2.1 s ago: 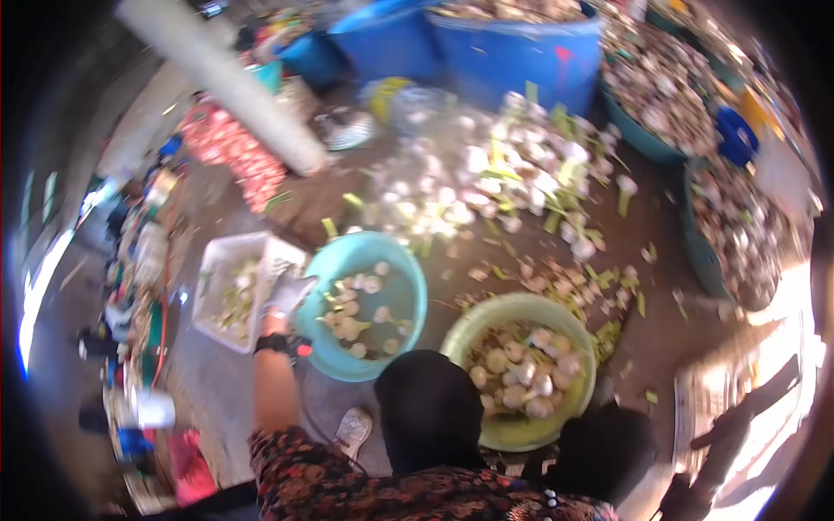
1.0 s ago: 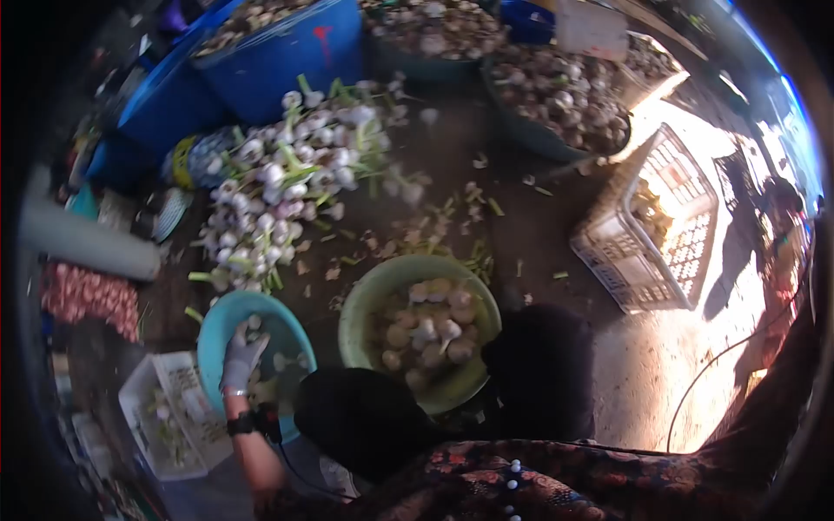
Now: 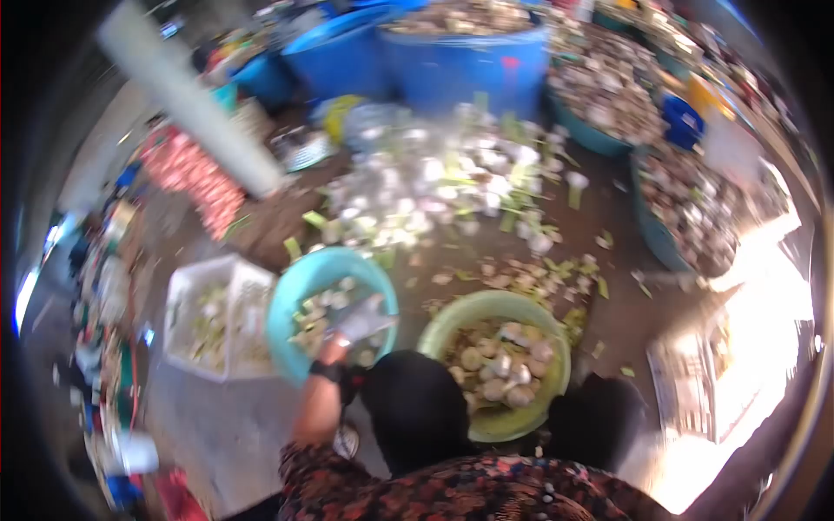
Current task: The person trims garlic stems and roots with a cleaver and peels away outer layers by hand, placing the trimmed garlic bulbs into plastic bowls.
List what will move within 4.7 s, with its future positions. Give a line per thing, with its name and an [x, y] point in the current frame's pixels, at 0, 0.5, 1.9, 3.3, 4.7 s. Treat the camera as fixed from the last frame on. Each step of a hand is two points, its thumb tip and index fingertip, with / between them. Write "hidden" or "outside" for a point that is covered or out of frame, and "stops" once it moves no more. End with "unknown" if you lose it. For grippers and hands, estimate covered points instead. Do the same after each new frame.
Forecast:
steel cleaver: hidden hidden [610, 307] [607, 311] [623, 292]
garlic bulb with stem: [540, 241] [540, 241] [540, 241] [527, 230] [564, 286]
left hand: [393, 319]/[378, 298] [506, 241]/[517, 207] [540, 327]/[539, 302] [550, 259]/[544, 249] [562, 271]/[566, 271]

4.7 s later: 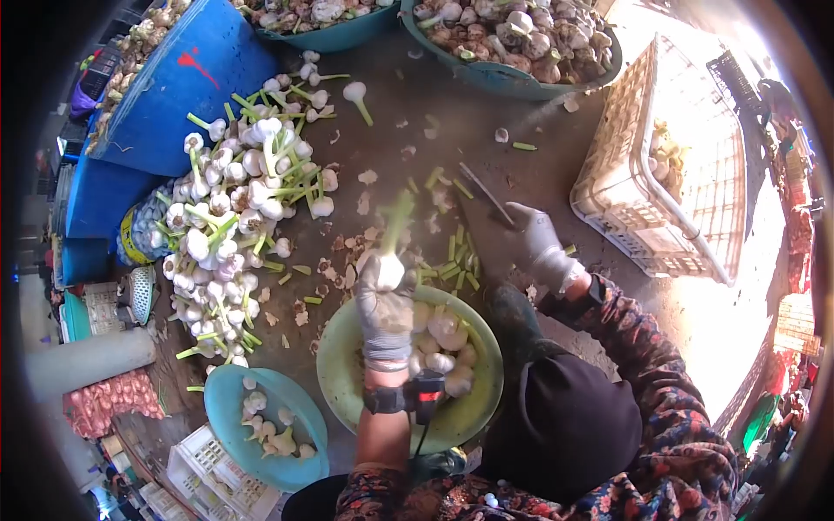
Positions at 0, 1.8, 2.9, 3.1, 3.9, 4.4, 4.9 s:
steel cleaver: [486, 194] [450, 196] [547, 171] [525, 192] [427, 285] [465, 250] [388, 273]
garlic bulb with stem: [388, 270] [434, 262] [383, 304] [342, 301] [374, 318] hidden hidden
garlic bulb with stem: [322, 206] [322, 206] [322, 206] [322, 206] [322, 206] [323, 176] [391, 251]
left hand: [367, 259]/[376, 249] [430, 280]/[418, 261] [405, 311]/[382, 288] [357, 303]/[342, 285] [371, 314]/[383, 306] [345, 184]/[326, 174] [416, 274]/[406, 251]
right hand: [495, 227]/[492, 216] [433, 255]/[423, 239] [534, 223]/[531, 227] [725, 207]/[718, 197] [444, 289]/[457, 283] [478, 269]/[489, 270] [435, 270]/[432, 263]

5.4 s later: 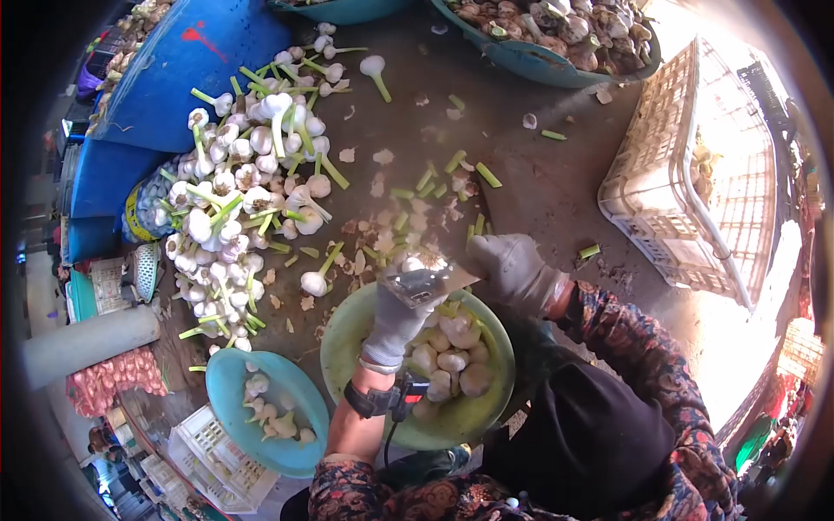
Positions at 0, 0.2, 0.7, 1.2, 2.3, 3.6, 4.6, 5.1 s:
steel cleaver: [427, 283] [427, 284] [463, 211] [477, 236] [436, 243] [466, 229] [396, 291] [746, 205]
garlic bulb with stem: [420, 266] [418, 267] [374, 283] hidden hidden hidden hidden hidden
garlic bulb with stem: [314, 283] [314, 283] [314, 283] hidden [402, 271] hidden hidden hidden
garlic bulb with stem: [309, 221] [309, 221] [309, 221] [309, 221] [309, 221] [305, 212] [391, 273] [353, 288]
left hand: [444, 291]/[429, 267] [444, 292]/[433, 269] [364, 280]/[370, 267] [342, 277]/[321, 257] [416, 290]/[395, 255] [313, 227]/[301, 214] [420, 290]/[394, 269] [363, 304]/[346, 273]
right hand: [473, 282]/[482, 260] [471, 278]/[479, 256] [476, 243]/[474, 233] [491, 265]/[494, 268] [454, 276]/[462, 269] [490, 258]/[500, 258] [442, 285]/[438, 264] [739, 258]/[733, 248]

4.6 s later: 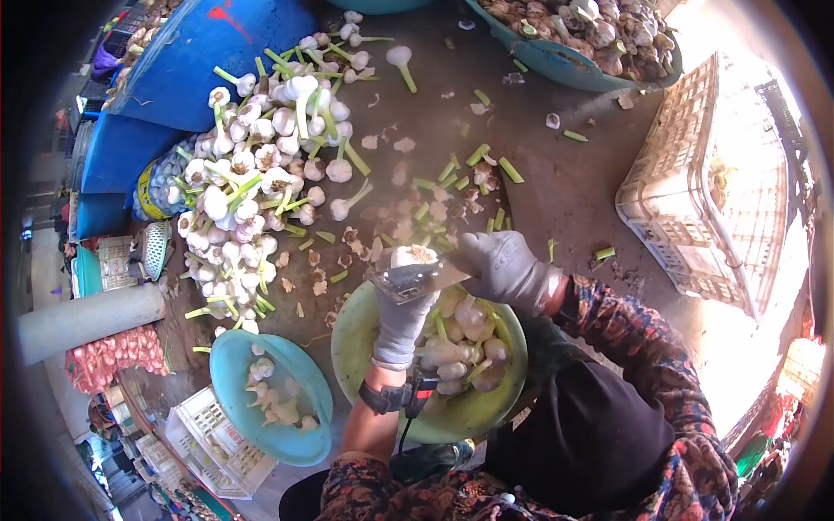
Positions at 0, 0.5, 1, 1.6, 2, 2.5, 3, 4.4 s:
steel cleaver: [417, 277] [759, 215] [440, 267] [492, 231] [462, 236] [462, 231] [412, 292] [404, 259]
garlic bulb with stem: [412, 259] [368, 273] [407, 274] hidden hidden hidden hidden hidden
garlic bulb with stem: [341, 208] [341, 208] [341, 208] [354, 212] [414, 246] [430, 249] [417, 267] hidden
garlic bulb with stem: [315, 195] [315, 195] [315, 195] [315, 195] [315, 195] [315, 195] [315, 195] [407, 240]
left hand: [441, 278]/[417, 255] [386, 287]/[367, 255] [394, 269]/[400, 258] [371, 212]/[355, 204] [433, 240]/[415, 232] [438, 259]/[431, 239] [442, 291]/[428, 268] [426, 263]/[418, 241]
right hand: [463, 273]/[461, 253] [751, 265]/[746, 256] [467, 250]/[475, 236] [507, 253]/[511, 253] [469, 251]/[478, 242] [484, 262]/[491, 260] [474, 292]/[482, 272] [459, 260]/[473, 248]

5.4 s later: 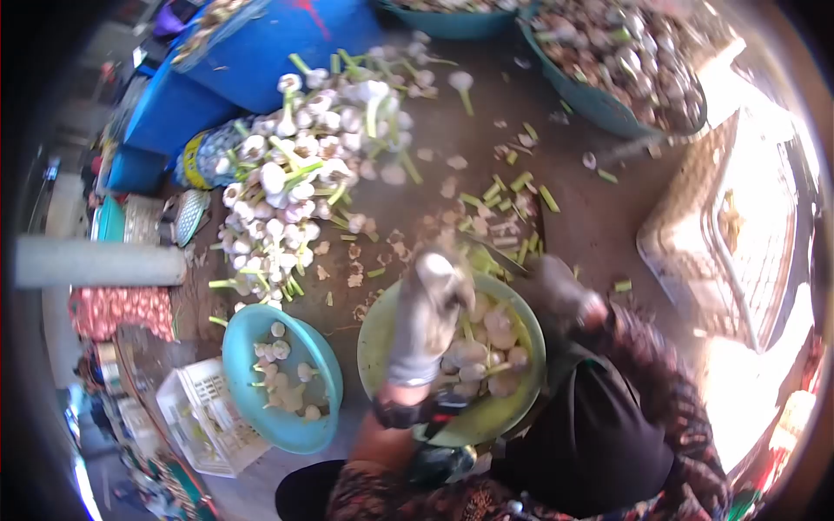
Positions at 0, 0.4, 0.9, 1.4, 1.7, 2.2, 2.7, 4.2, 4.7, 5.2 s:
steel cleaver: [493, 253] [463, 252] [417, 251] [437, 276] [472, 257] [498, 223] hidden [503, 250] [475, 288] [531, 249]
garlic bulb with stem: [357, 224] [379, 230] [417, 241] [438, 257] [454, 271] [424, 251] hidden hidden hidden hidden
garlic bulb with stem: [394, 173] [394, 173] [394, 173] [394, 173] [394, 173] [394, 173] [394, 173] [469, 262] [467, 274] [379, 345]
left hand: [452, 274]/[453, 262] [357, 227]/[354, 209] [429, 267]/[432, 253] [452, 274]/[444, 260] [468, 283]/[463, 267] [426, 250]/[421, 243] [424, 239]/[416, 225] [495, 275]/[479, 259] [491, 297]/[476, 270] [401, 361]/[377, 330]
right hand: [518, 270]/[519, 269] [522, 279]/[528, 279] [462, 252]/[475, 249] [484, 281]/[491, 266] [497, 260]/[496, 253] [507, 245]/[511, 245] [524, 273]/[526, 270] [518, 260]/[522, 253] [514, 284]/[519, 269] [543, 269]/[549, 271]

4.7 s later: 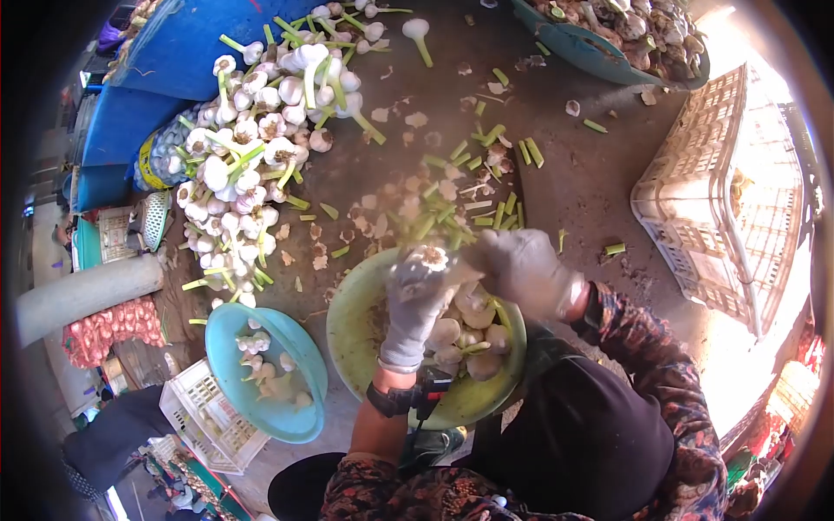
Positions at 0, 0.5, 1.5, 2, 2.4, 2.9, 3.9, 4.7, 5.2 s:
steel cleaver: [437, 279] [507, 217] [491, 234] [483, 236] [447, 213] [390, 286] [475, 210] [416, 239] [370, 263]
garlic bulb with stem: [427, 260] [346, 341] hidden hidden hidden hidden hidden hidden hidden
garlic bulb with stem: hidden hidden hidden hidden [310, 230] [392, 260] [380, 268] hidden hidden
garlic bulb with stem: hidden hidden hidden hidden hidden [285, 224] [285, 224] [320, 239] [345, 249]
left hand: [457, 288]/[436, 256] [367, 358]/[341, 325] [397, 280]/[381, 292] [250, 261]/[259, 276] [302, 269]/[310, 253] [415, 287]/[398, 253] [383, 276]/[374, 246] [297, 223]/[295, 208] [374, 288]/[369, 252]
right hand: [483, 270]/[489, 252] [521, 242]/[529, 242] [504, 262]/[515, 259] [501, 259]/[512, 260] [464, 244]/[474, 243] [449, 288]/[459, 269] [499, 240]/[507, 232] [485, 256]/[495, 256] [414, 268]/[427, 253]

